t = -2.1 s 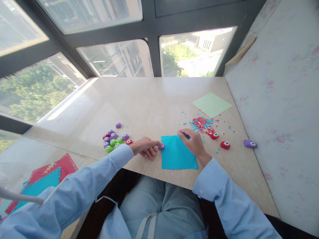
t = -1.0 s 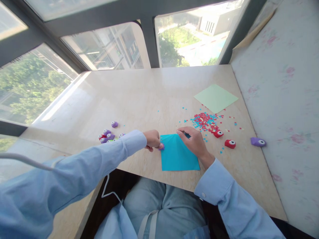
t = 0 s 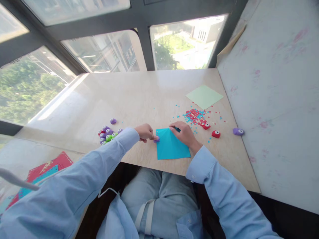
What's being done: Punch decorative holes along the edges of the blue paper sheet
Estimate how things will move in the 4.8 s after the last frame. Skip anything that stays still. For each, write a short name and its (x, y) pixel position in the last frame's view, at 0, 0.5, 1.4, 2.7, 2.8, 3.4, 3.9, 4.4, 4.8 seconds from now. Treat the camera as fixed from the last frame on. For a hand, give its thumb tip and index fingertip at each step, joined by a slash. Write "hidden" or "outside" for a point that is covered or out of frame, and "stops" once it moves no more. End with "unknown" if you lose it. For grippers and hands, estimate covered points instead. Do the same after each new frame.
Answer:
purple craft punch: (157, 139) (147, 141) (122, 138) stops
red craft punch: (216, 134) (216, 134) (216, 134) (214, 135) (213, 135) (197, 141) (190, 137) stops
left hand: (158, 140)/(151, 138) (147, 140)/(147, 140) (127, 141)/(129, 135) (151, 138)/(154, 136) (151, 138)/(153, 136) (162, 137)/(161, 130) (183, 141)/(180, 130) (184, 142)/(179, 127) (182, 140)/(180, 129)
right hand: (171, 128)/(168, 128) (171, 128)/(169, 129) (174, 126)/(175, 125) (213, 136)/(215, 133) (213, 136)/(214, 134) (199, 143)/(196, 138) (193, 138)/(189, 134) stops

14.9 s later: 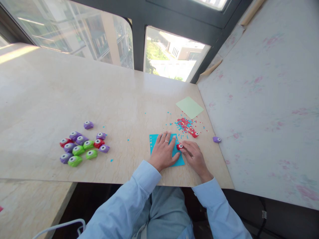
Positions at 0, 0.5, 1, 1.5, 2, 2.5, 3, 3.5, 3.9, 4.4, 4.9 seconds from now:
red craft punch: (179, 147) (179, 147) (180, 147) (180, 147) (180, 148) (180, 148) (180, 147) (181, 147) (180, 148) (182, 147) (191, 152)
right hand: (182, 149)/(178, 143) (182, 150)/(179, 144) (182, 150)/(179, 143) (183, 150)/(181, 145) (183, 145)/(185, 143) (178, 148)/(185, 147) (180, 148)/(185, 148) (180, 148)/(184, 147) (178, 147)/(184, 148) (182, 150)/(180, 145) (190, 154)/(190, 150)

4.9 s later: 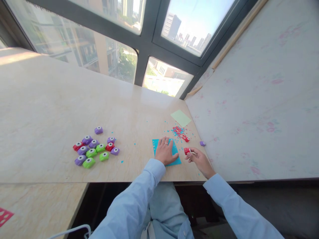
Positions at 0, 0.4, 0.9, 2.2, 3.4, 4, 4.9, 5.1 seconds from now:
red craft punch: (187, 151) (192, 161) (179, 165) (151, 155) (152, 155) stops
blue paper sheet: (165, 152) (168, 155) (168, 155) (168, 165) (165, 159) stops
left hand: (177, 154)/(172, 140) (169, 141)/(169, 133) (176, 156)/(177, 159) (151, 157)/(153, 152) (152, 157)/(154, 153) stops
right hand: (187, 152)/(186, 150) (194, 162)/(190, 159) (183, 167)/(178, 162) (172, 180)/(168, 177) (169, 172)/(164, 169) (168, 173)/(163, 170) stops

